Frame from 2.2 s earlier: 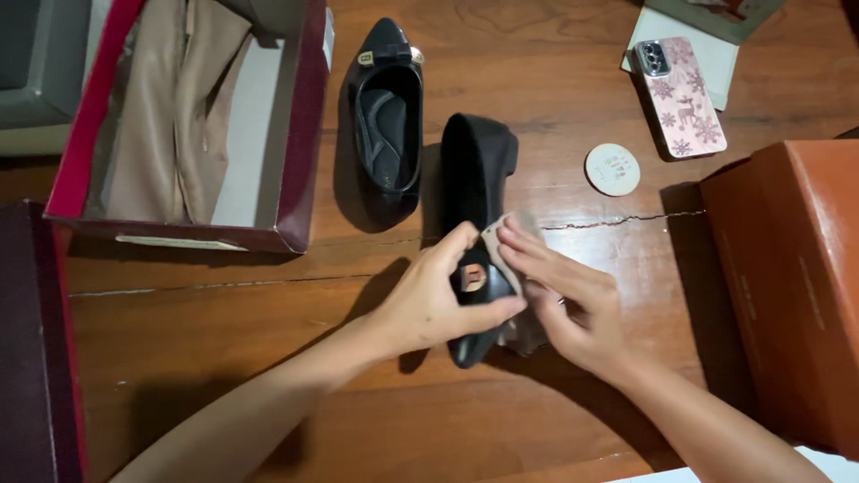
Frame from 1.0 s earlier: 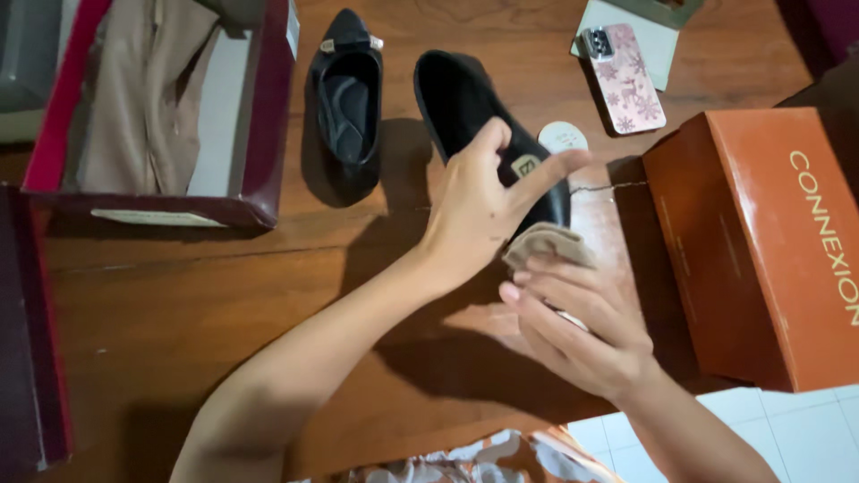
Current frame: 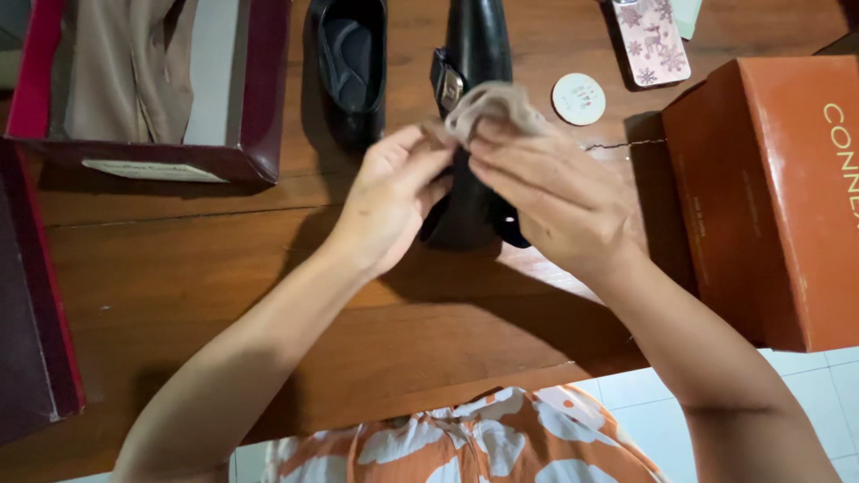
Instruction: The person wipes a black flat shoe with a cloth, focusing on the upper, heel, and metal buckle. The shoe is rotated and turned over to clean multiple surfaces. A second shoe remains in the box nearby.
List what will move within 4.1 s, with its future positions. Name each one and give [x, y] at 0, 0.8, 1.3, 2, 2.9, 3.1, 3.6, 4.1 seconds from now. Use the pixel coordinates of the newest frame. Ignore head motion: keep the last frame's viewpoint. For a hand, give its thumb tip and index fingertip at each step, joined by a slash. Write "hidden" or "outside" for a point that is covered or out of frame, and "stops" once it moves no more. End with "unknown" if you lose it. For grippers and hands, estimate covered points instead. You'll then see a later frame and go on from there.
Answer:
black flat shoe with gold buckle: [472, 114] [434, 121] [438, 118] [449, 132] [456, 167] [466, 178] [475, 182] [484, 183]
beige and black sock-like cloth: [494, 113] [513, 208] [517, 214] [520, 224] [496, 210] [518, 217] [521, 251] [573, 209]
left hand: [446, 146]/[455, 143] [452, 162]/[425, 144] [468, 214]/[452, 190] [459, 239]/[443, 185] [430, 302]/[441, 282] [439, 303]/[463, 247] [458, 296]/[472, 214] [439, 304]/[484, 225]
right hand: [491, 169]/[481, 156] [473, 268]/[458, 255] [471, 278]/[461, 263] [538, 211]/[527, 205] [523, 223]/[495, 204] [500, 240]/[477, 229] [490, 290]/[479, 283] [517, 236]/[491, 206]

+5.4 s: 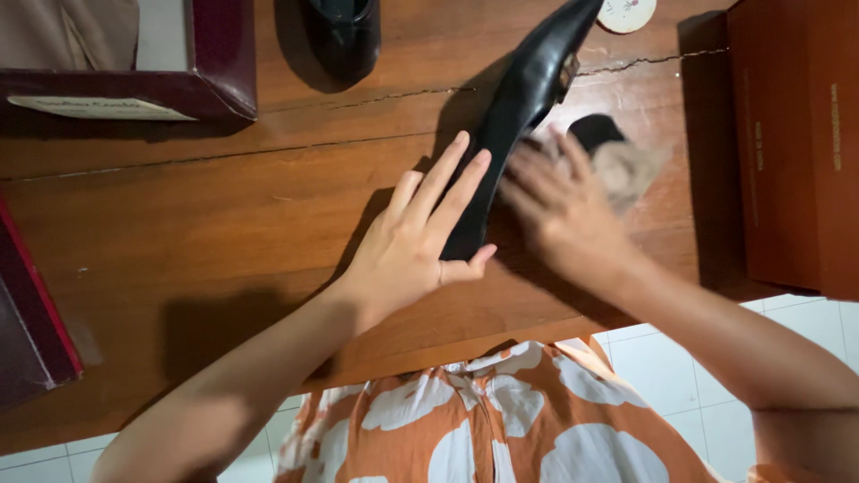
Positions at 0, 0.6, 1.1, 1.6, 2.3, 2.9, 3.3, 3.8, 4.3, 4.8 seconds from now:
black flat shoe with gold buckle: [507, 123] [495, 115] [432, 76] [454, 90] [481, 138] [450, 139] [418, 117] [427, 118] [470, 159] [468, 137]
beige and black sock-like cloth: [604, 161] [575, 146] [518, 201] [468, 258] [507, 277] [489, 287] [486, 209] [436, 155] [470, 286] [469, 283]
left hand: [490, 257]/[482, 157] [478, 228]/[473, 126] [381, 180]/[376, 50] [402, 165]/[428, 116] [427, 155]/[450, 180] [407, 139]/[422, 175] [361, 111]/[407, 130] [370, 117]/[413, 141] [434, 178]/[459, 170] [410, 157]/[430, 186]
right hand: [531, 221]/[507, 189] [517, 206]/[486, 173] [500, 200]/[491, 178] [454, 216]/[449, 228] [484, 233]/[451, 225] [447, 248]/[425, 231] [510, 164]/[481, 139] [461, 166]/[426, 132] [452, 254]/[436, 252] [453, 234]/[435, 229]

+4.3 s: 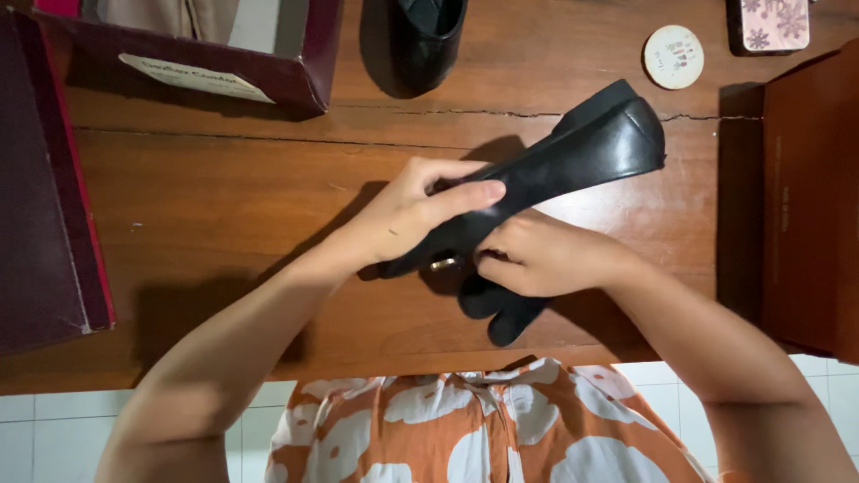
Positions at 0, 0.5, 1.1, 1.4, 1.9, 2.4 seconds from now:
black flat shoe with gold buckle: [526, 181] [525, 160] [534, 152] [541, 182] [541, 181] [542, 166]
beige and black sock-like cloth: [499, 301] [498, 298] [510, 309] [516, 321] [514, 317] [518, 307]
left hand: [493, 192]/[511, 190] [471, 171]/[479, 201] [479, 178]/[502, 155] [509, 201]/[526, 182] [508, 190]/[524, 186] [494, 173]/[512, 197]
right hand: [486, 267]/[470, 264] [489, 249]/[471, 243] [493, 250]/[470, 253] [499, 264]/[469, 257] [489, 276]/[457, 262] [508, 248]/[492, 243]

